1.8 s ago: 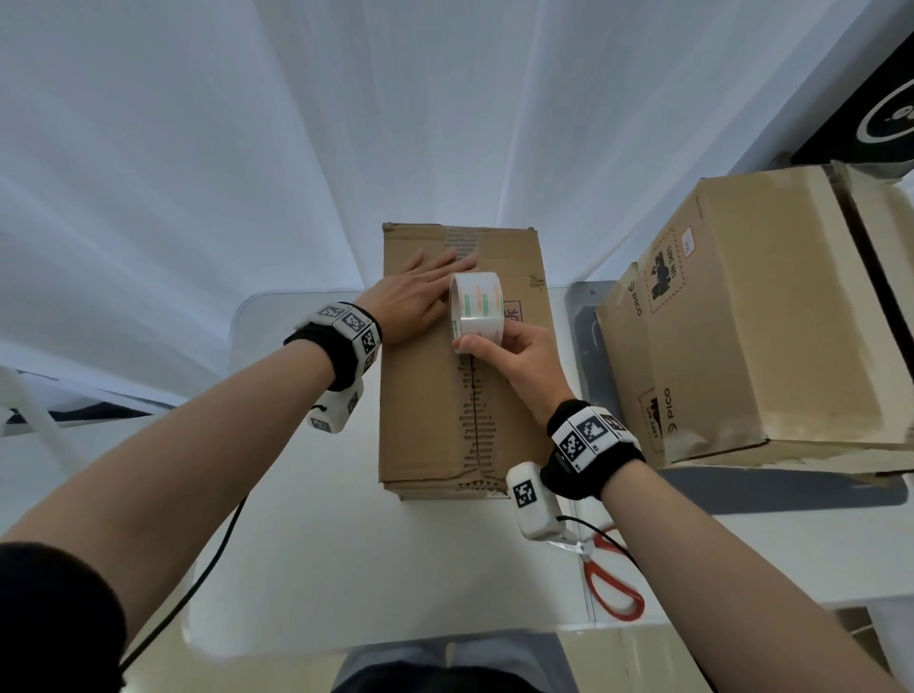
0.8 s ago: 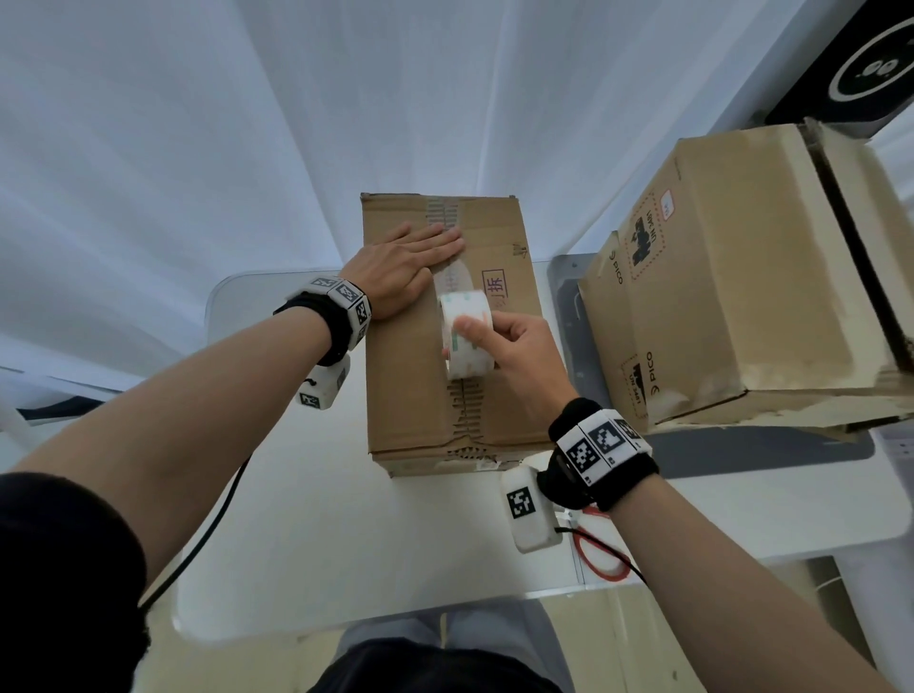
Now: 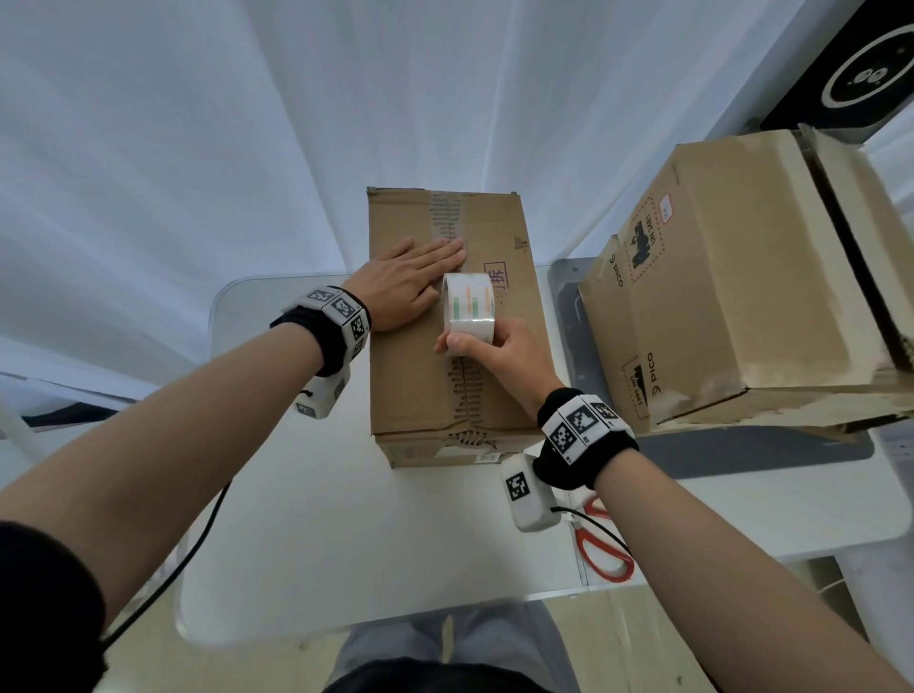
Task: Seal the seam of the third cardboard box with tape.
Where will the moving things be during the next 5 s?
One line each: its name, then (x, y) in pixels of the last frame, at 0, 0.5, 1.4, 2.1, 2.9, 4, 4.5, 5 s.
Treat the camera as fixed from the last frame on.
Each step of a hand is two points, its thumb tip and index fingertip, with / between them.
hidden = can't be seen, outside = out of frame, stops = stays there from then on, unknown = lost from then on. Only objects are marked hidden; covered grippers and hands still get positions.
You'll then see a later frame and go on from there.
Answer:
roll of clear packing tape: (468, 312) (469, 304) (469, 304) (463, 326) (470, 314) (468, 317) (467, 332) (472, 344)
left hand: (436, 282)/(461, 246) (438, 285)/(464, 253) (445, 290)/(459, 264) (445, 305)/(467, 262) (436, 297)/(466, 271) (453, 335)/(470, 288) (433, 368)/(469, 271) (440, 369)/(469, 288)
right hand: (451, 338)/(444, 345) (454, 324)/(447, 330) (453, 319)/(446, 322) (442, 312)/(443, 324) (457, 311)/(450, 325) (452, 318)/(457, 333) (452, 307)/(459, 334) (448, 364)/(456, 349)

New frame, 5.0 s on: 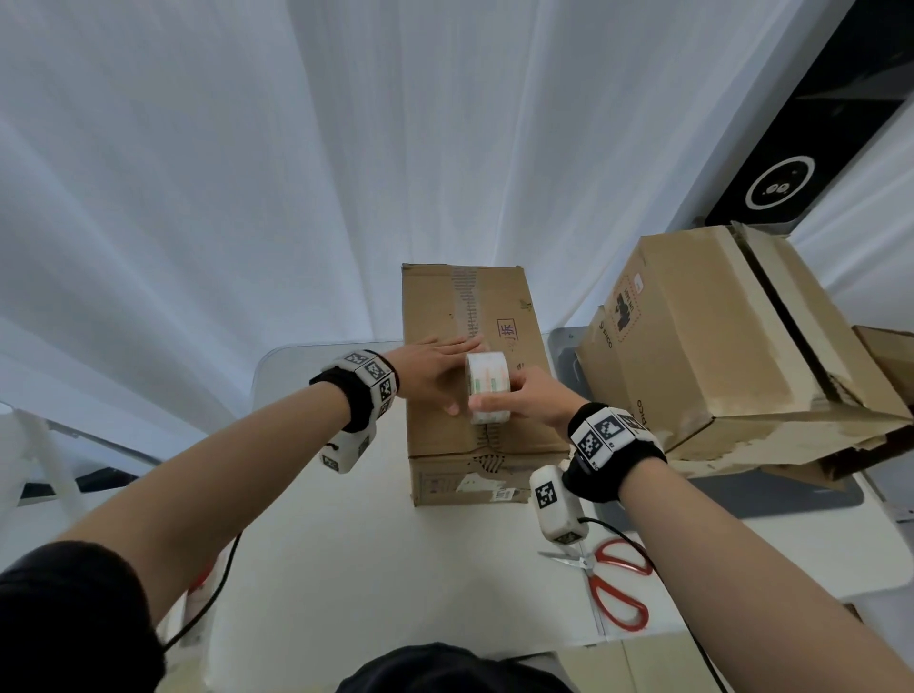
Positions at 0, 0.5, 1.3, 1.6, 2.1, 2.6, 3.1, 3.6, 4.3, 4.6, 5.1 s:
roll of clear packing tape: (488, 387) (486, 368) (489, 400) (493, 399) (497, 386) (495, 391) (496, 386) (497, 409) (504, 449) (505, 453) (508, 473)
left hand: (461, 411)/(483, 345) (468, 417)/(484, 345) (462, 421)/(480, 337) (471, 423)/(484, 341) (476, 439)/(493, 360) (477, 436)/(492, 371) (478, 434)/(489, 370) (478, 433)/(489, 369) (480, 442)/(498, 368) (481, 452)/(506, 373) (480, 448)/(506, 378)
right hand: (470, 401)/(475, 393) (473, 398)/(472, 382) (472, 399)/(481, 409) (481, 395)/(486, 409) (484, 362)/(495, 399) (484, 390)/(476, 406) (486, 379)/(477, 403) (480, 387)/(475, 414) (491, 426)/(480, 450) (498, 429)/(485, 452) (500, 447)/(488, 474)

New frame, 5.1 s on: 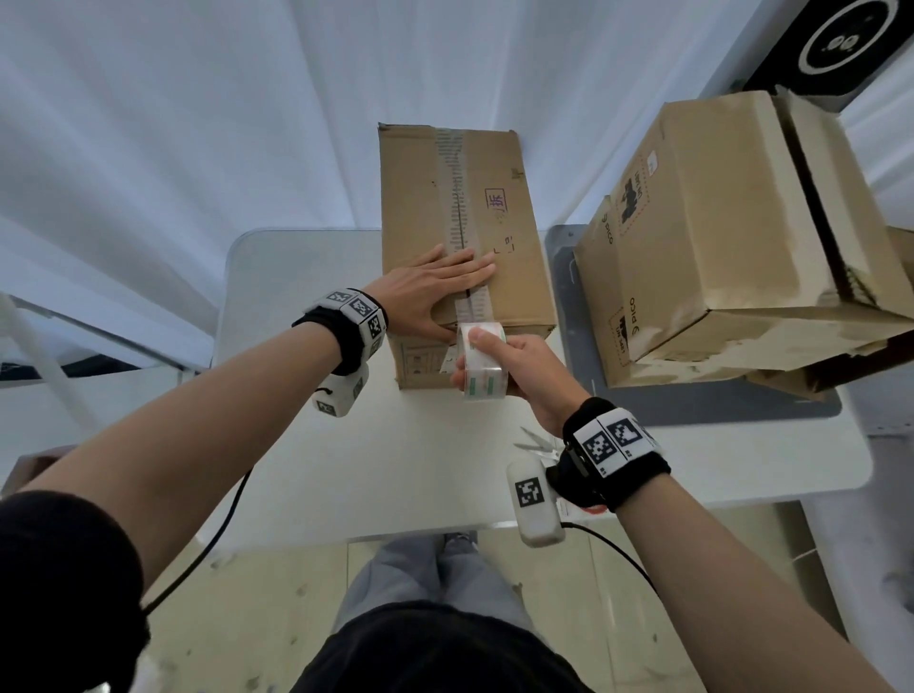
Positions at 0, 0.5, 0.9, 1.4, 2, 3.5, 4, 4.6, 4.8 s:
roll of clear packing tape: (483, 360) (481, 385) (477, 383) (475, 376) (477, 377) (477, 377) (478, 378) (475, 388) (475, 389)
red-handled scissors: (560, 460) (560, 460) (560, 460) (560, 460) (570, 461) (592, 390) (584, 370) stops
left hand: (458, 338)/(490, 264) (458, 341)/(489, 269) (460, 344)/(489, 269) (471, 338)/(490, 266) (480, 363)/(493, 265) (484, 351)/(453, 298) (494, 359)/(469, 369) (485, 374)/(475, 379) (484, 375)/(474, 380)
right hand: (475, 331)/(461, 361) (474, 358)/(460, 389) (470, 366)/(457, 393) (467, 364)/(454, 385) (564, 428)/(558, 436) (561, 387)/(568, 378) (578, 373)/(578, 364) (583, 371)/(575, 374) (583, 366)/(579, 365)

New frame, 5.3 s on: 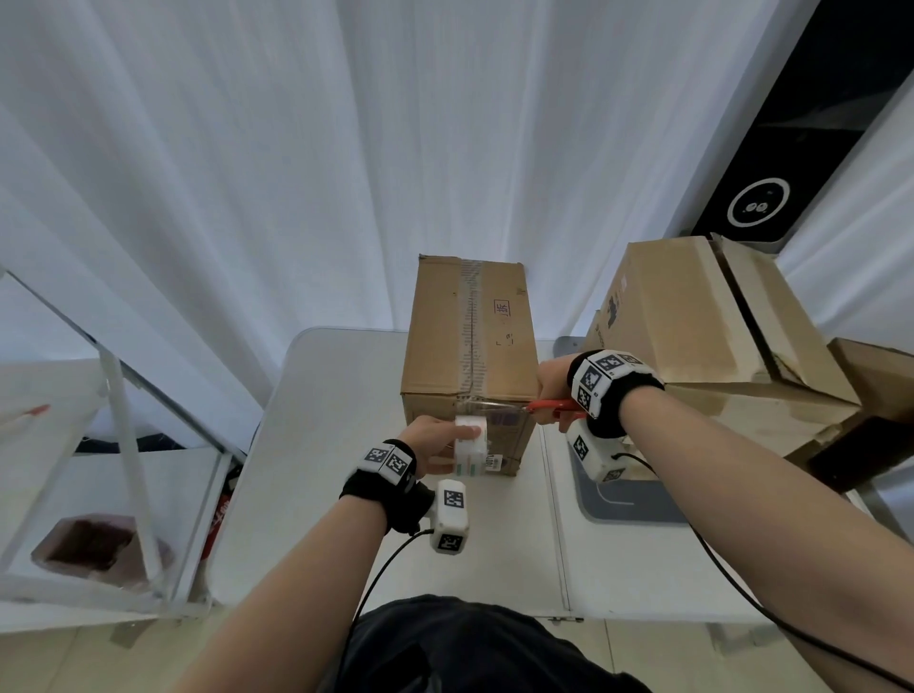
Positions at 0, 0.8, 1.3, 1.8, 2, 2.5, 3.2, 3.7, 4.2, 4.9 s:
red-handled scissors: (538, 406) (526, 402) (527, 399) (529, 403) (531, 403) (531, 402) (533, 398) (546, 406) (545, 409) (564, 433)
right hand: (548, 422)/(550, 418) (534, 418)/(535, 413) (530, 413)/(535, 411) (536, 426)/(538, 417) (534, 430)/(538, 416) (534, 430)/(540, 417) (496, 410)/(529, 423) (508, 415)/(530, 427) (510, 417)/(536, 434) (535, 459)/(564, 463)

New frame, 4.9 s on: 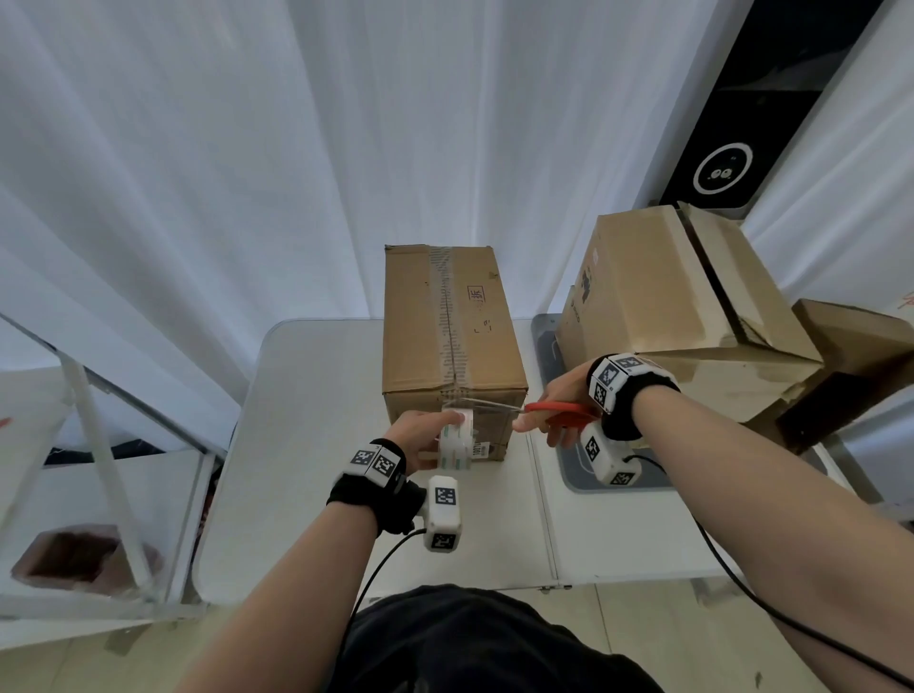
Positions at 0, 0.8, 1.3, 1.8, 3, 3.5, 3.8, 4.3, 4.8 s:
roll of clear packing tape: (456, 440) (457, 440) (457, 440) (448, 435) (435, 439) (437, 446) (425, 473) (411, 484) (413, 496)
red-handled scissors: (537, 409) (545, 519) stops
left hand: (460, 421)/(456, 429) (462, 420)/(458, 428) (462, 419)/(458, 429) (452, 410)/(451, 418) (444, 391)/(440, 414) (450, 402)/(445, 425) (437, 434)/(433, 438) (421, 444)/(416, 460) (421, 456)/(417, 469)
right hand: (514, 437)/(544, 438) (542, 519)/(554, 491) (539, 459)/(527, 467) (484, 418)/(456, 406) (450, 376)/(429, 406) (445, 395)/(426, 402) (443, 397)/(427, 400) (437, 408)/(429, 415) (438, 402)/(429, 410)

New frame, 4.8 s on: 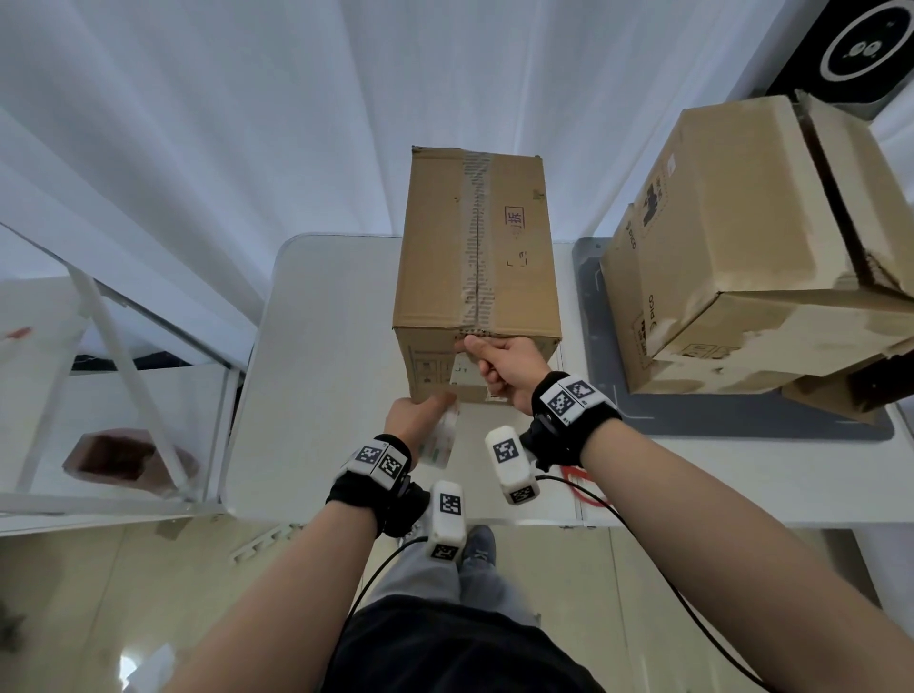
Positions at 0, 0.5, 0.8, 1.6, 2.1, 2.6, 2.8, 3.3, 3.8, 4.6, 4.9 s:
roll of clear packing tape: (438, 436) (414, 407) (412, 417) (428, 406) (454, 399) (461, 386) (462, 376) (465, 375) (472, 368) (454, 372) (469, 368)
left hand: (448, 394)/(443, 408) (436, 367)/(426, 385) (431, 378)/(426, 397) (446, 369)/(438, 389) (472, 347)/(474, 337) (492, 325)/(479, 332) (479, 316)/(473, 329) (471, 327)/(468, 330) (471, 318)/(467, 321) (476, 304)/(463, 327) (482, 288)/(455, 320)
right hand: (469, 337)/(459, 346) (471, 327)/(463, 342) (470, 312)/(470, 334) (474, 259)/(462, 254) (488, 263)/(457, 252) (473, 285)/(456, 267) (475, 283)/(455, 266) (478, 291)/(471, 286) (479, 317)/(470, 292) (468, 320)/(461, 261) (485, 295)/(480, 247)

